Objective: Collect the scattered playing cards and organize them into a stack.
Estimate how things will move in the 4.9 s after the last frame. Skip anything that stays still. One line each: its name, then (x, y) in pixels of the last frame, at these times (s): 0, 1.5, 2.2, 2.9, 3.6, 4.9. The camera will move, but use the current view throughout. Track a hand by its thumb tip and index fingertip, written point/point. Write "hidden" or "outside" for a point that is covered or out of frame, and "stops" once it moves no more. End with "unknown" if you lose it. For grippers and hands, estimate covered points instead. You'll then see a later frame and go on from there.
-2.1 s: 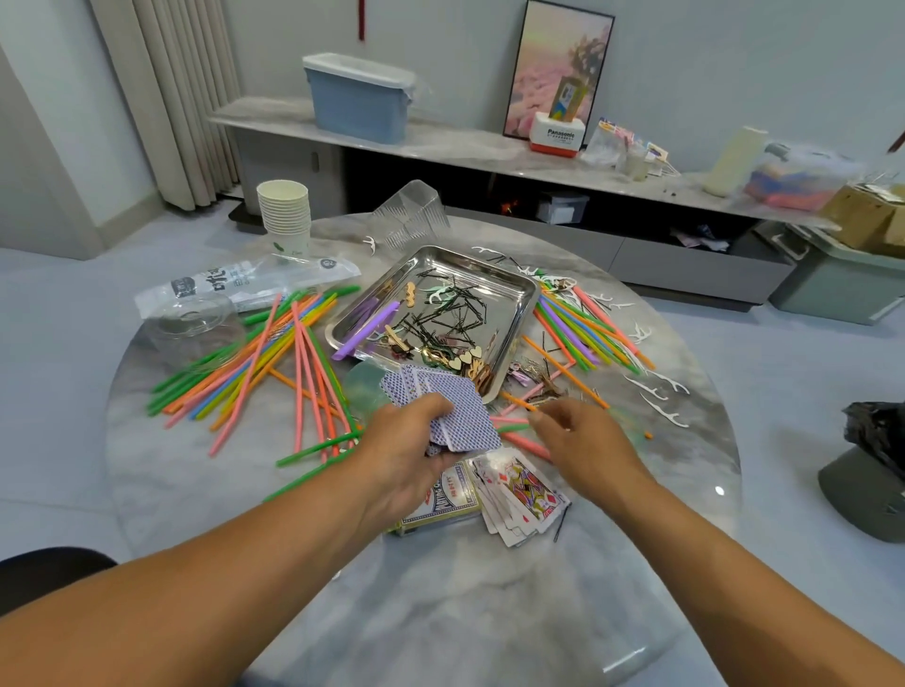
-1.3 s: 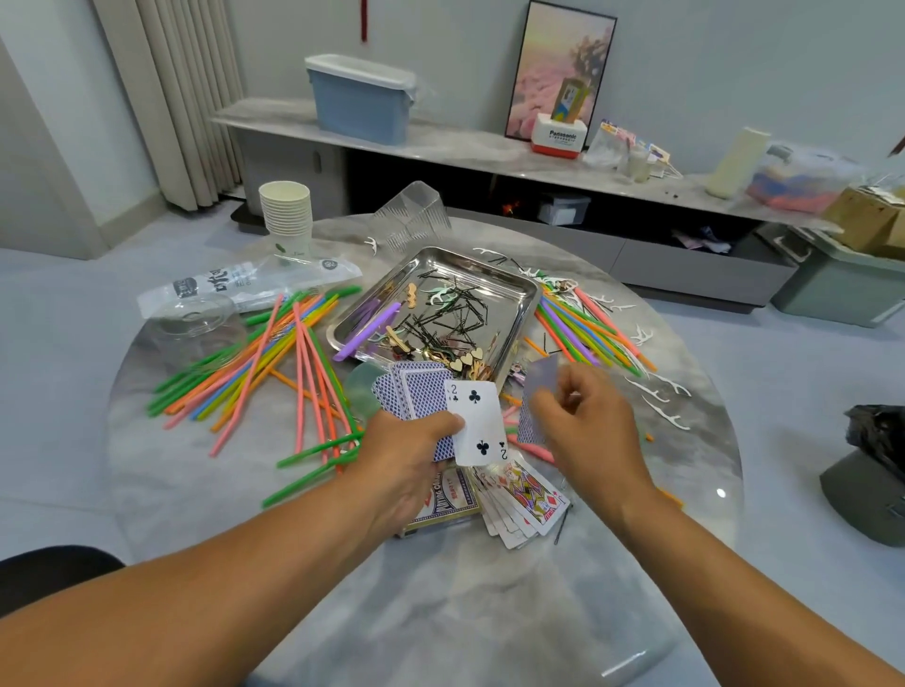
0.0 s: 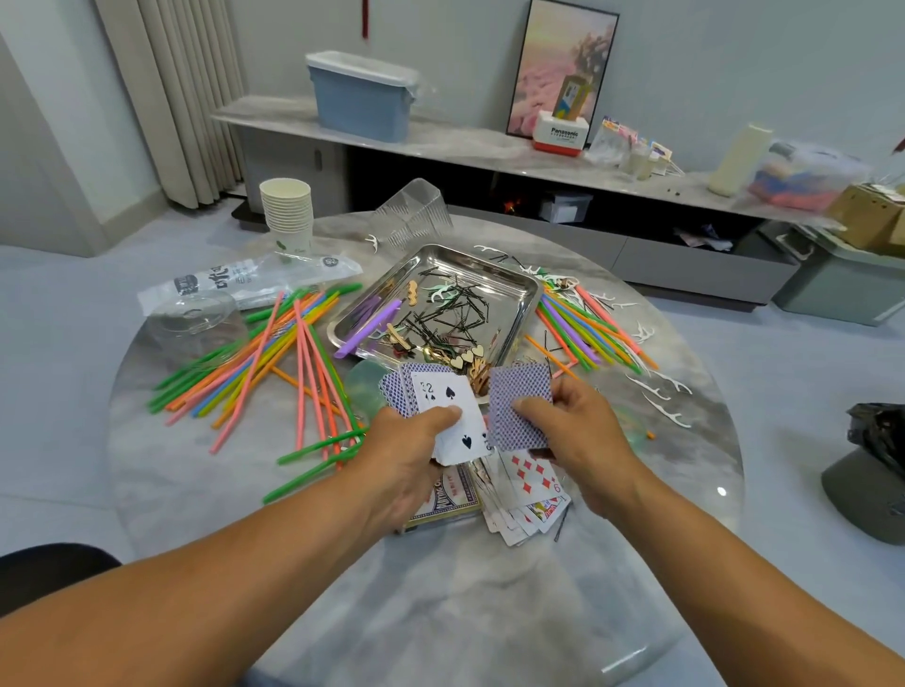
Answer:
deck of blue-backed playing cards: (440, 409) (416, 399) (462, 410) (454, 410) (427, 399) (453, 402)
left hand: (460, 412)/(450, 392) (454, 394)/(435, 386) (480, 422)/(473, 392) (479, 391)/(490, 400) (457, 406)/(453, 393) (468, 401)/(458, 382)
right hand: (516, 401)/(519, 400) (542, 449)/(546, 418) (493, 423)/(494, 418) (470, 426)/(500, 431) (514, 420)/(520, 396) (509, 406)/(499, 407)

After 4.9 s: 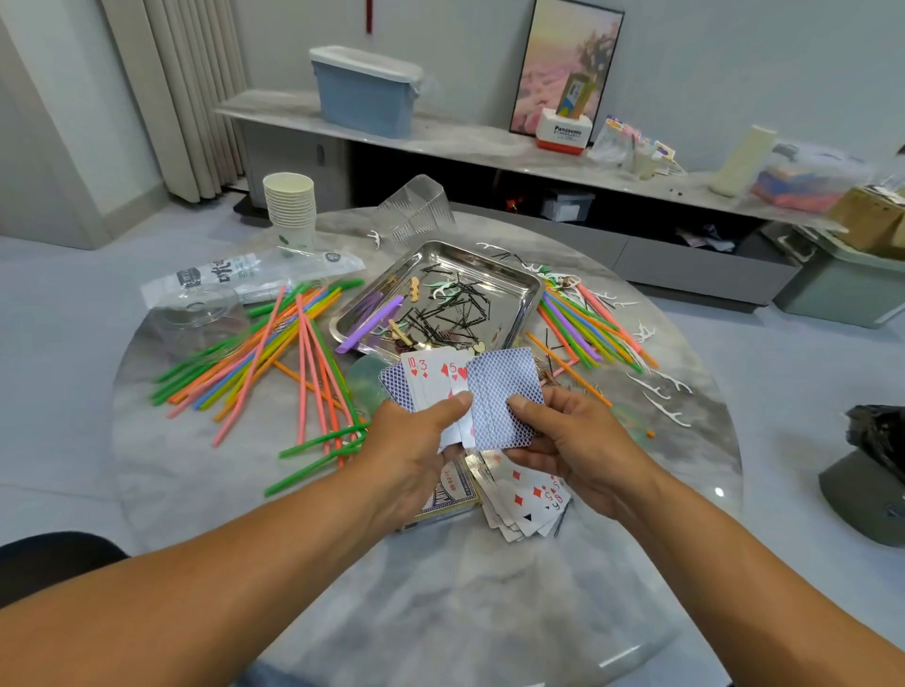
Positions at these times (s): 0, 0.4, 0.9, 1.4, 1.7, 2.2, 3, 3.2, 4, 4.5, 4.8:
deck of blue-backed playing cards: (455, 398) (450, 395) (467, 402) (468, 409) (435, 411) (473, 413) (463, 400) (438, 400) (446, 413) stops
left hand: (470, 397)/(460, 378) (473, 394)/(482, 389) (486, 408)/(480, 389) (484, 409)/(477, 389) (444, 406)/(448, 394) (464, 391)/(481, 392) (463, 395)/(457, 381) (445, 396)/(437, 385) (442, 394)/(454, 398) (465, 415)/(454, 403) (474, 409)/(463, 401)
right hand: (511, 403)/(501, 404) (472, 424)/(492, 427) (483, 429)/(490, 392) (493, 420)/(490, 401) (538, 421)/(542, 398) (495, 423)/(507, 419) (511, 402)/(499, 401) (556, 380)/(546, 381) (527, 426)/(537, 395) (502, 398)/(480, 420) (481, 426)/(480, 415)

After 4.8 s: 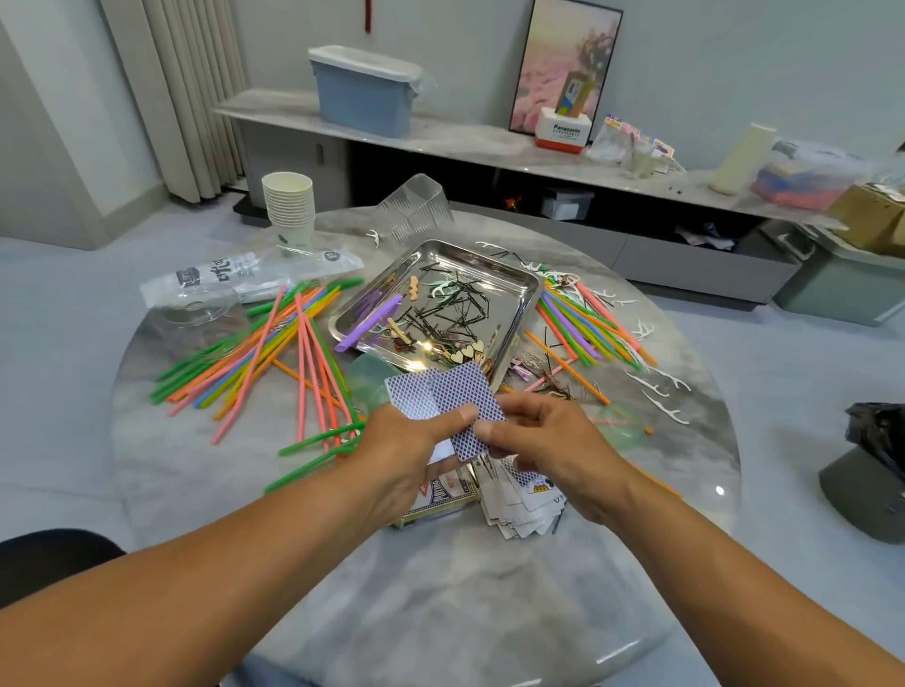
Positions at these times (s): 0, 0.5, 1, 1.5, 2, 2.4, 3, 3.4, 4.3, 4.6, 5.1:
deck of blue-backed playing cards: (447, 409) (459, 407) (451, 393) (421, 399) (407, 408) (412, 413) (424, 411) (455, 415) (423, 412) (442, 419) (428, 412)
left hand: (472, 406)/(461, 398) (474, 413)/(467, 395) (471, 392)/(479, 401) (421, 392)/(418, 389) (409, 404)/(405, 402) (416, 410)/(409, 408) (433, 409)/(426, 403) (452, 393)/(467, 398) (458, 406)/(436, 400) (468, 414)/(455, 404) (425, 387)/(434, 399)
right hand: (478, 423)/(477, 412) (485, 424)/(480, 418) (475, 418)/(469, 416) (525, 422)/(524, 417) (478, 459)/(513, 423) (492, 461)/(535, 438) (537, 388)/(547, 420) (469, 430)/(480, 415) (527, 397)/(533, 391) (506, 401)/(504, 405) (527, 392)/(528, 379)

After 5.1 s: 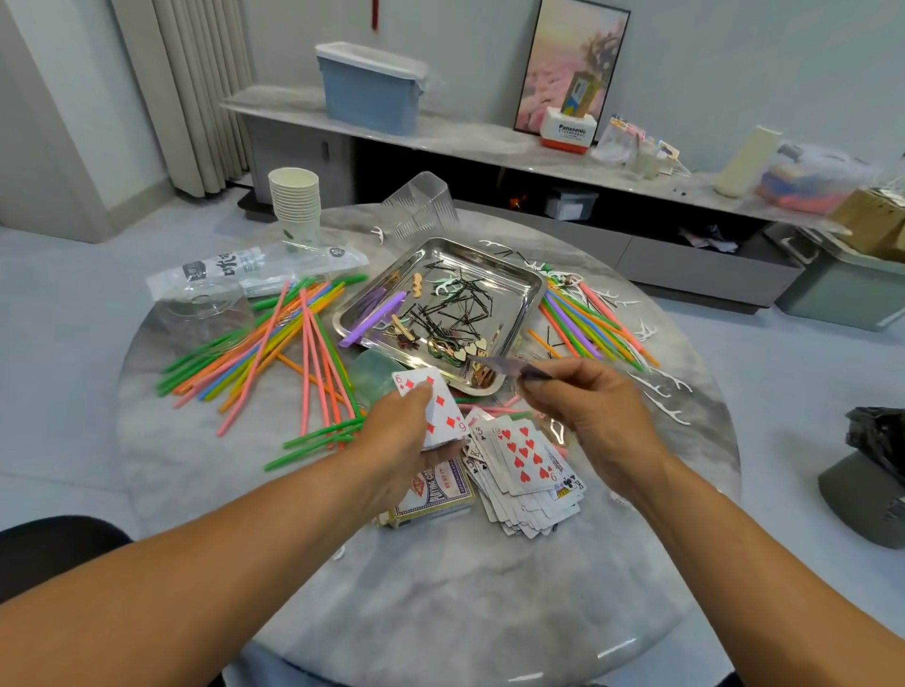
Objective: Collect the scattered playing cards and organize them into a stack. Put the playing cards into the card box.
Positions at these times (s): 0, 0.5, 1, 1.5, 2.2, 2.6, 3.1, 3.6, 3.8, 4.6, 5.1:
deck of blue-backed playing cards: (431, 408) (503, 429) (510, 473) (505, 474) (492, 476) (506, 496) (508, 498) (508, 500) (505, 509) (507, 456) (514, 471)
playing card box: (430, 492) (430, 492) (398, 457) (397, 483) (397, 483) (397, 483) (397, 483) (397, 483) (397, 483) (397, 483) (409, 474)
left hand: (429, 383)/(438, 395) (506, 405)/(512, 440) (450, 470)/(468, 448) (503, 499)/(471, 460) (500, 518)/(457, 421) (503, 518)/(481, 420) (508, 518)/(504, 437) (502, 479)/(510, 448) (484, 480)/(506, 468) (482, 453)/(498, 381) (427, 473)/(426, 408)
right hand: (530, 390)/(532, 377) (509, 423)/(518, 390) (506, 466)/(542, 451) (497, 485)/(527, 460) (498, 505)/(497, 474) (507, 529)/(500, 488) (514, 543)/(504, 454) (511, 524)/(520, 453) (500, 526)/(523, 454) (522, 477)/(511, 429) (553, 460)/(504, 421)

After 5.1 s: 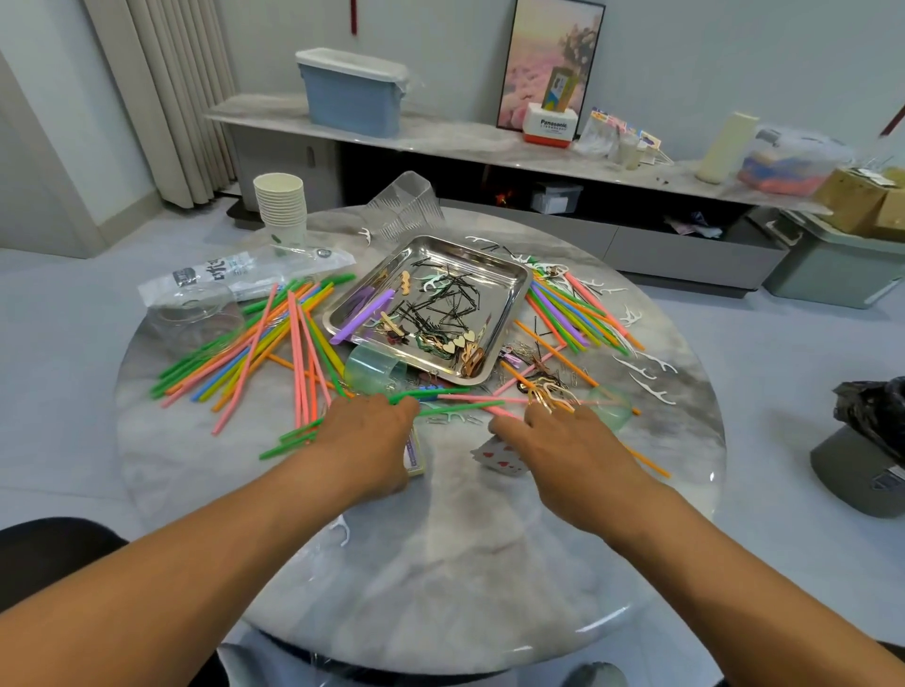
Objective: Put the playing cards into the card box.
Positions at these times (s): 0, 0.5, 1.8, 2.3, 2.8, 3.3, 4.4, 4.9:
deck of blue-backed playing cards: (502, 453) (488, 422) (443, 327) (464, 317) (472, 310) (503, 299) (487, 300) (488, 311)
playing card box: (393, 452) (387, 350) (343, 239) (374, 248) (387, 247) (399, 248) (404, 236) (385, 207)
left hand: (418, 460)/(415, 399) (388, 329)/(396, 340) (361, 248)/(387, 263) (384, 257)/(384, 262) (427, 281)/(459, 304) (440, 287)/(423, 253) (444, 278)/(452, 280) (460, 280)/(428, 260)
right hand: (539, 441)/(490, 406) (482, 428)/(490, 414) (428, 335)/(437, 325) (437, 327)/(452, 311) (439, 318)/(465, 296) (475, 288)/(503, 269) (460, 313)/(489, 272) (463, 325)/(467, 285)

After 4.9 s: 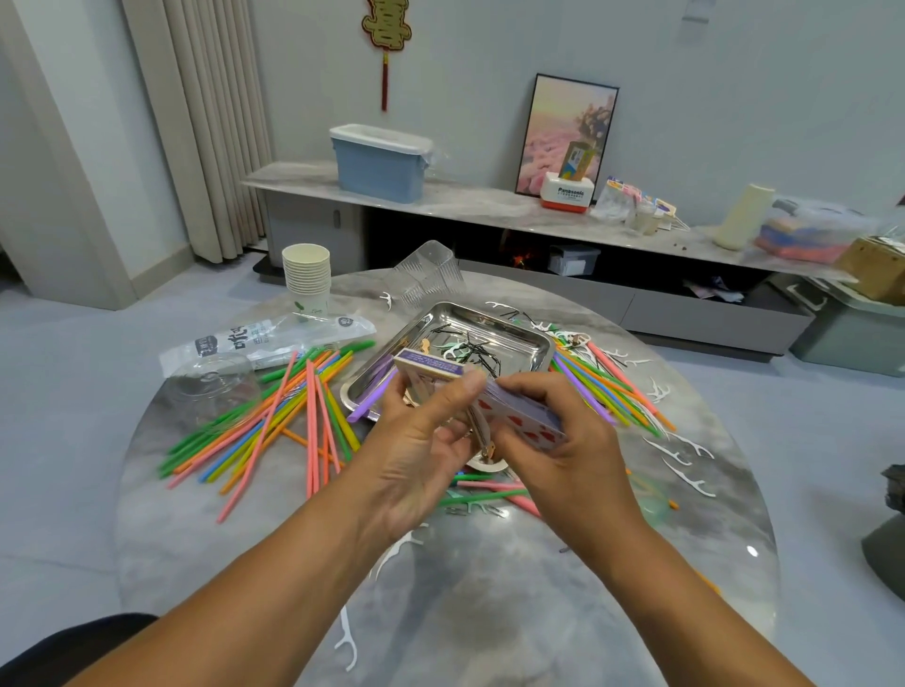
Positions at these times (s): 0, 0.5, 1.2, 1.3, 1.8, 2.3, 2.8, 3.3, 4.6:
deck of blue-backed playing cards: (520, 415) (524, 410) (526, 422) (525, 417) (511, 434) (516, 427) (516, 444) (516, 433) (509, 542)
playing card box: (437, 382) (437, 382) (437, 374) (435, 374) (425, 398) (428, 394) (433, 421) (421, 426) (488, 581)
left hand: (493, 385)/(456, 352) (496, 395)/(450, 347) (505, 403)/(440, 338) (494, 397)/(436, 339) (466, 370)/(428, 370) (469, 363)/(447, 374) (495, 387)/(469, 399) (474, 392)/(424, 383) (527, 600)/(511, 524)
right hand: (493, 426)/(499, 388) (498, 411)/(505, 387) (503, 417)/(503, 379) (498, 419)/(504, 377) (484, 438)/(478, 395) (484, 429)/(489, 395) (478, 433)/(489, 416) (525, 385)/(510, 429) (475, 538)/(480, 485)

